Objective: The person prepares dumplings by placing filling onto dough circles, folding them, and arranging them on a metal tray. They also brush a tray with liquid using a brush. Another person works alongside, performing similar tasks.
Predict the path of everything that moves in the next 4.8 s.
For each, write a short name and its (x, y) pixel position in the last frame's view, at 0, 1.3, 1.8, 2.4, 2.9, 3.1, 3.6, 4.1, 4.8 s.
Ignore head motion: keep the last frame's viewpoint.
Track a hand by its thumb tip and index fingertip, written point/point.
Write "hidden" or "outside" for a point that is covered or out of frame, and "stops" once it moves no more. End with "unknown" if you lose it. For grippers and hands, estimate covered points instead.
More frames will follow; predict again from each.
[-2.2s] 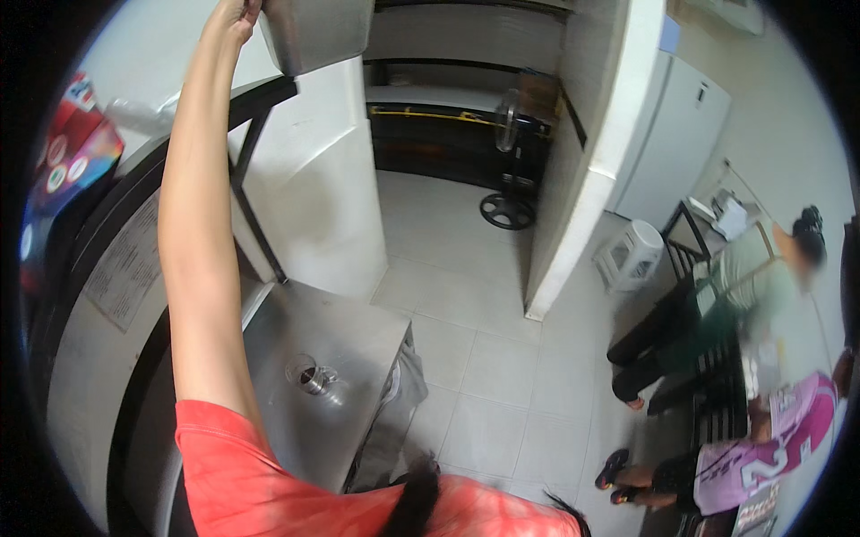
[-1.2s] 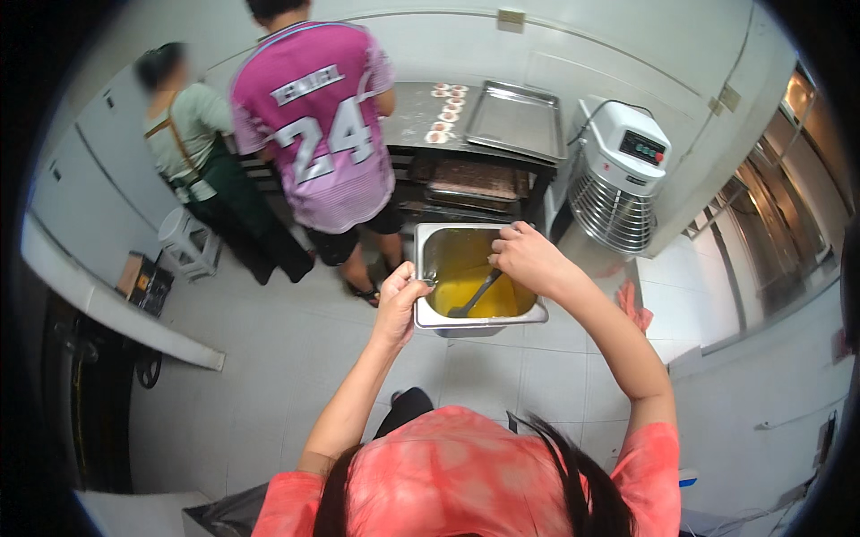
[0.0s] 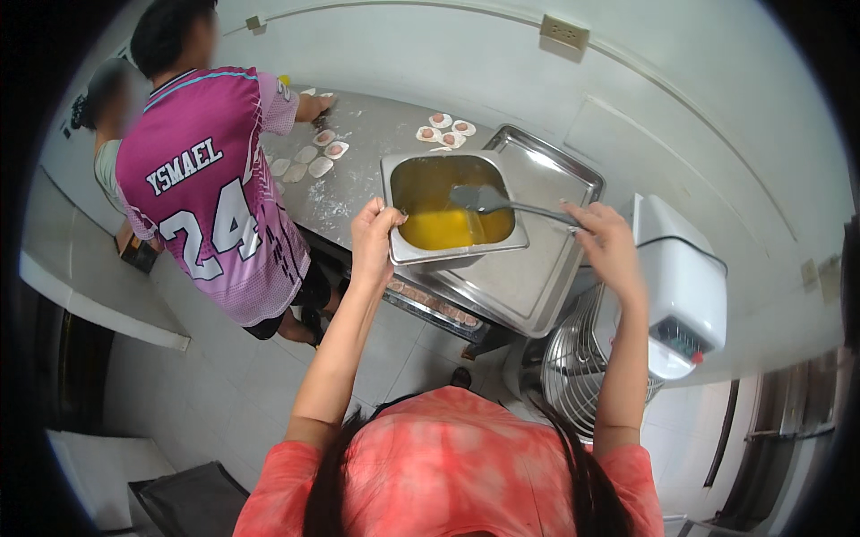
square steel oil container: (453, 208) (358, 126) stops
gray silicone basting brush: (517, 207) (477, 108) (555, 106) (519, 173) (360, 94) (354, 110) (342, 102) (351, 110) (359, 85)
left hand: (402, 214)/(395, 217) (329, 157)/(325, 162) (425, 202)/(420, 201) (428, 200)/(424, 199) (436, 200)/(430, 200) (440, 200)/(434, 202) (437, 207)/(430, 208) (436, 209)/(430, 210) (429, 210)/(427, 212)
right hand: (580, 232)/(569, 207) (529, 178)/(528, 171) (588, 173)/(590, 176) (563, 280)/(565, 274) (398, 112)/(398, 113) (384, 130)/(387, 131) (396, 130)/(400, 135) (405, 140)/(412, 146) (413, 124)/(410, 132)

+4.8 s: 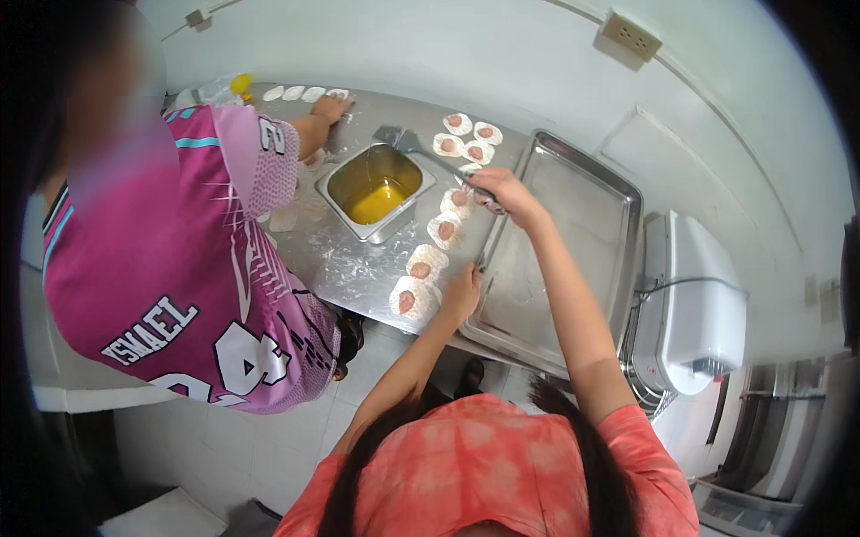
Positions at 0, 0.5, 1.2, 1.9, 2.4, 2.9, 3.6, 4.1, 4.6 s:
gray silicone basting brush: (433, 158) (547, 320) (608, 315) (606, 372) (598, 325) (507, 317) (546, 207) (555, 282) (590, 297)
left hand: (478, 271)/(473, 270) (476, 265)/(473, 268) (471, 258)/(466, 263) (469, 255)/(465, 261) (471, 255)/(467, 260) (467, 252)/(463, 257) stops
right hand: (471, 179)/(466, 190) (578, 332)/(577, 338) (617, 339)/(621, 340) (619, 401)/(622, 378) (598, 353)/(604, 341) (545, 341)/(549, 341) (556, 231)/(556, 216) (570, 316)/(570, 296) (605, 323)/(607, 310)

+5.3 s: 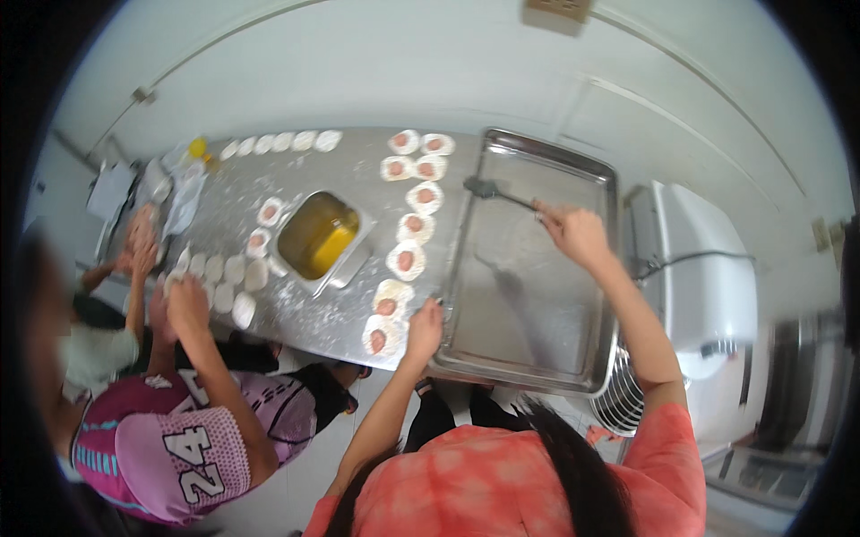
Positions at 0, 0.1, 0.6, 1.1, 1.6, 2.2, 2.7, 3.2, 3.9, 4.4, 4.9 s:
gray silicone basting brush: (509, 197) (447, 180) (329, 249) (342, 240) (369, 217) (597, 263) (538, 266) (512, 328) (562, 238) (509, 264) (549, 196)
right hand: (545, 220)/(536, 201) (495, 194)/(481, 178) (344, 238)/(349, 236) (376, 229)/(386, 236) (414, 221)/(411, 232) (608, 283)/(610, 273) (560, 289)/(553, 273) (557, 320)/(542, 304) (579, 264)/(572, 242) (547, 273)/(531, 259) (558, 212)/(554, 199)

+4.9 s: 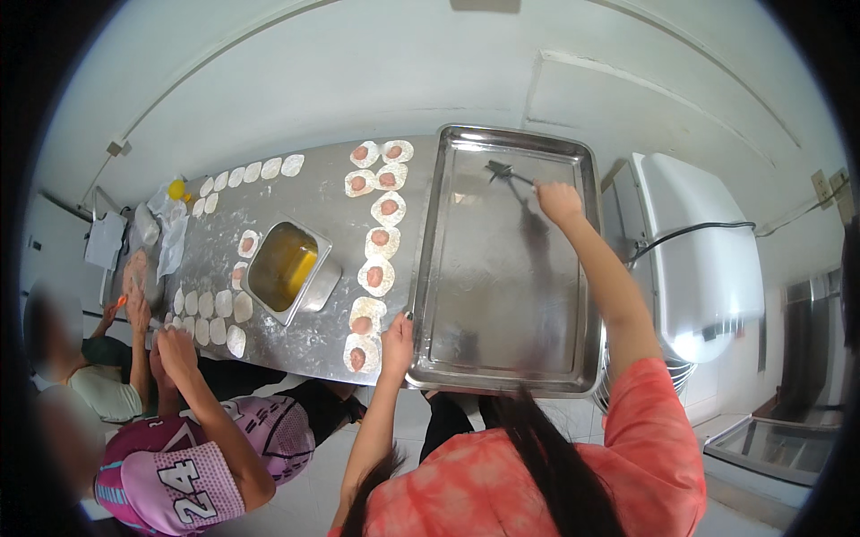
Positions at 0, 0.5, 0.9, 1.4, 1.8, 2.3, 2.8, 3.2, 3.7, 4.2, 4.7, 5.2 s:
gray silicone basting brush: (520, 179) (497, 153) (585, 205) (575, 201) (458, 209) (464, 187) (468, 177) (457, 217) (489, 209) (559, 217) (570, 234) (488, 299)
right hand: (532, 194)/(526, 182) (509, 165)/(513, 165) (595, 220)/(598, 223) (589, 217)/(593, 217) (479, 221)/(482, 226) (488, 191)/(494, 193) (486, 188)/(487, 188) (484, 229)/(483, 224) (512, 225)/(505, 214) (555, 237)/(558, 240) (575, 252)/(578, 253) (517, 321)/(517, 310)

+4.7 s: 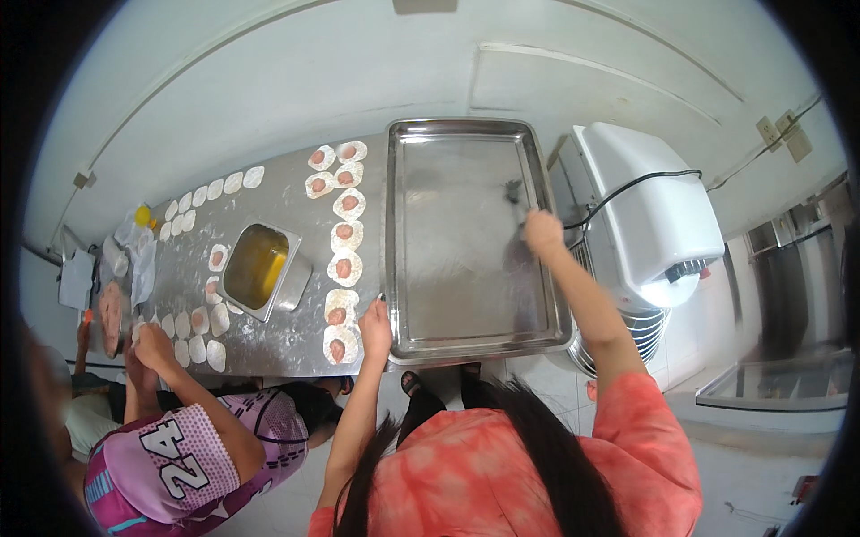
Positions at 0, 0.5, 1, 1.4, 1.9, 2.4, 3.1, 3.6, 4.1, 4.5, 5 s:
gray silicone basting brush: (524, 205) (454, 276) (480, 295) (490, 307) (562, 328) (520, 318) (416, 229) (483, 153) (549, 305) (515, 250) (540, 246)
right hand: (531, 221)/(535, 222) (486, 292)/(484, 283) (511, 312)/(510, 300) (514, 329)/(517, 322) (581, 338)/(576, 330) (547, 329)/(539, 319) (435, 233)/(434, 230) (492, 157)/(494, 160) (565, 320)/(569, 322) (539, 259)/(543, 261) (543, 268)/(546, 268)

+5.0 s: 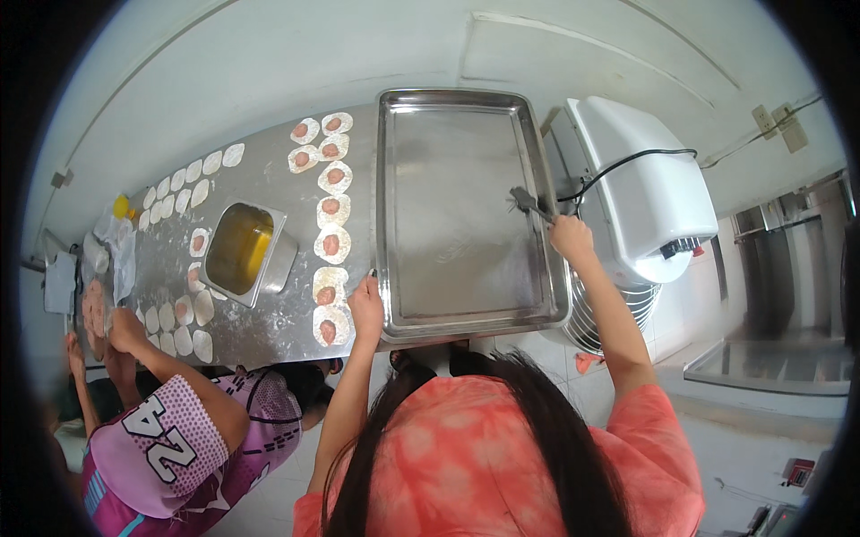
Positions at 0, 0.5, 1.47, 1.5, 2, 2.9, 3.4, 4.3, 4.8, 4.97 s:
gray silicone basting brush: (539, 211) (480, 259) (549, 279) (548, 264) (549, 279) (508, 134) (465, 135) (261, 236) (432, 211) (465, 291)
right hand: (543, 233)/(546, 233) (506, 276)/(509, 279) (559, 295)/(561, 297) (563, 277)/(564, 279) (557, 284)/(560, 284) (522, 141)/(523, 142) (471, 148)/(472, 148) (299, 210)/(285, 213) (470, 250)/(450, 222) (507, 294)/(497, 272)

